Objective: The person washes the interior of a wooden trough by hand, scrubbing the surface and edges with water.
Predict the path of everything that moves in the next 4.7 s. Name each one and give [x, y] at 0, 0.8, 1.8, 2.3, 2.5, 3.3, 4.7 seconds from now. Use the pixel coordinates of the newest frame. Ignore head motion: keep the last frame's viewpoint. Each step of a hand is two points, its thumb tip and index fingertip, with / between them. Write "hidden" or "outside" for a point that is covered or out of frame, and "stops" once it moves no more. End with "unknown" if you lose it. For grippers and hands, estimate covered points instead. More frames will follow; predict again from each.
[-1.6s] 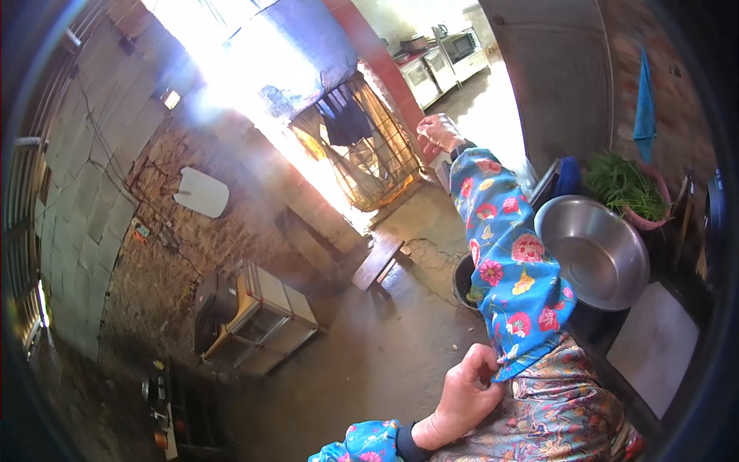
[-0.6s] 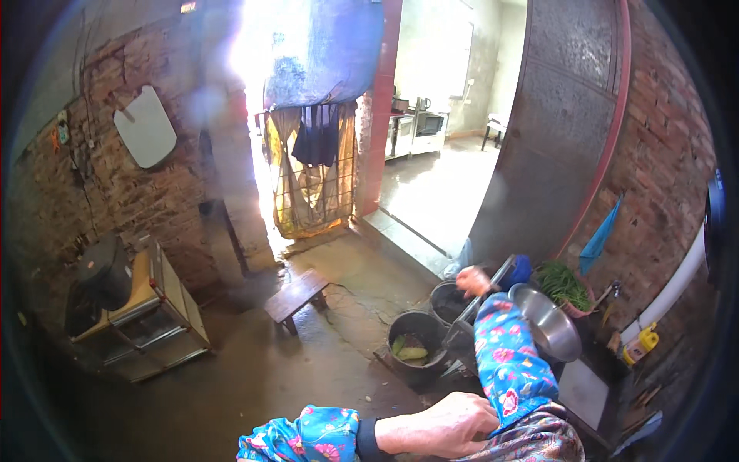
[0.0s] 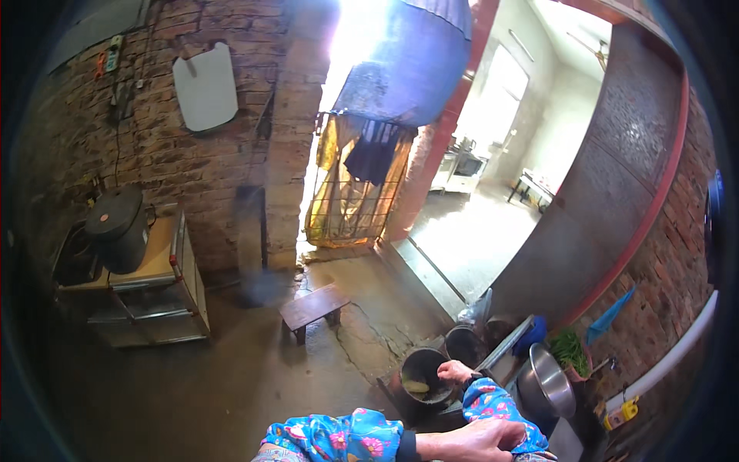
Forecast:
left hand: [509, 452]/[508, 443] [534, 455]/[529, 453] unknown
right hand: [439, 372]/[438, 371] [429, 406]/[430, 405] outside unknown

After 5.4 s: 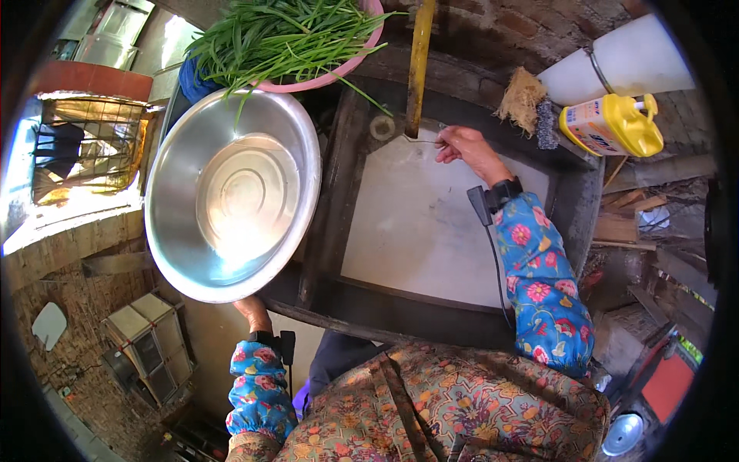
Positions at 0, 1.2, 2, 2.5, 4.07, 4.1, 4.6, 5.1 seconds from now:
small green vegetable scrap: [424, 141] hidden [529, 181] hidden hidden hidden hidden hidden
right hand: [445, 130]/[441, 137] [389, 136]/[395, 124] [555, 184]/[551, 180] [633, 239]/[633, 234] [364, 163]/[369, 162] [375, 169]/[381, 170] [539, 214]/[536, 211] [492, 183]/[493, 173]

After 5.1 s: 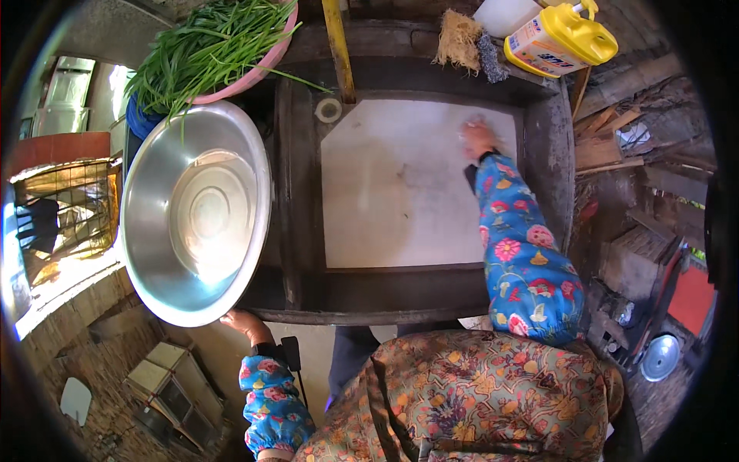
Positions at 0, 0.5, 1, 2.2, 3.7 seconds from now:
left hand: [229, 312]/[220, 304] [230, 300]/[222, 295] [226, 294]/[224, 300] [225, 298]/[227, 304] [256, 277]/[238, 284]
right hand: [455, 140]/[453, 129] [452, 176]/[451, 172] [375, 165]/[366, 155] [391, 135]/[389, 140] [373, 205]/[367, 198]

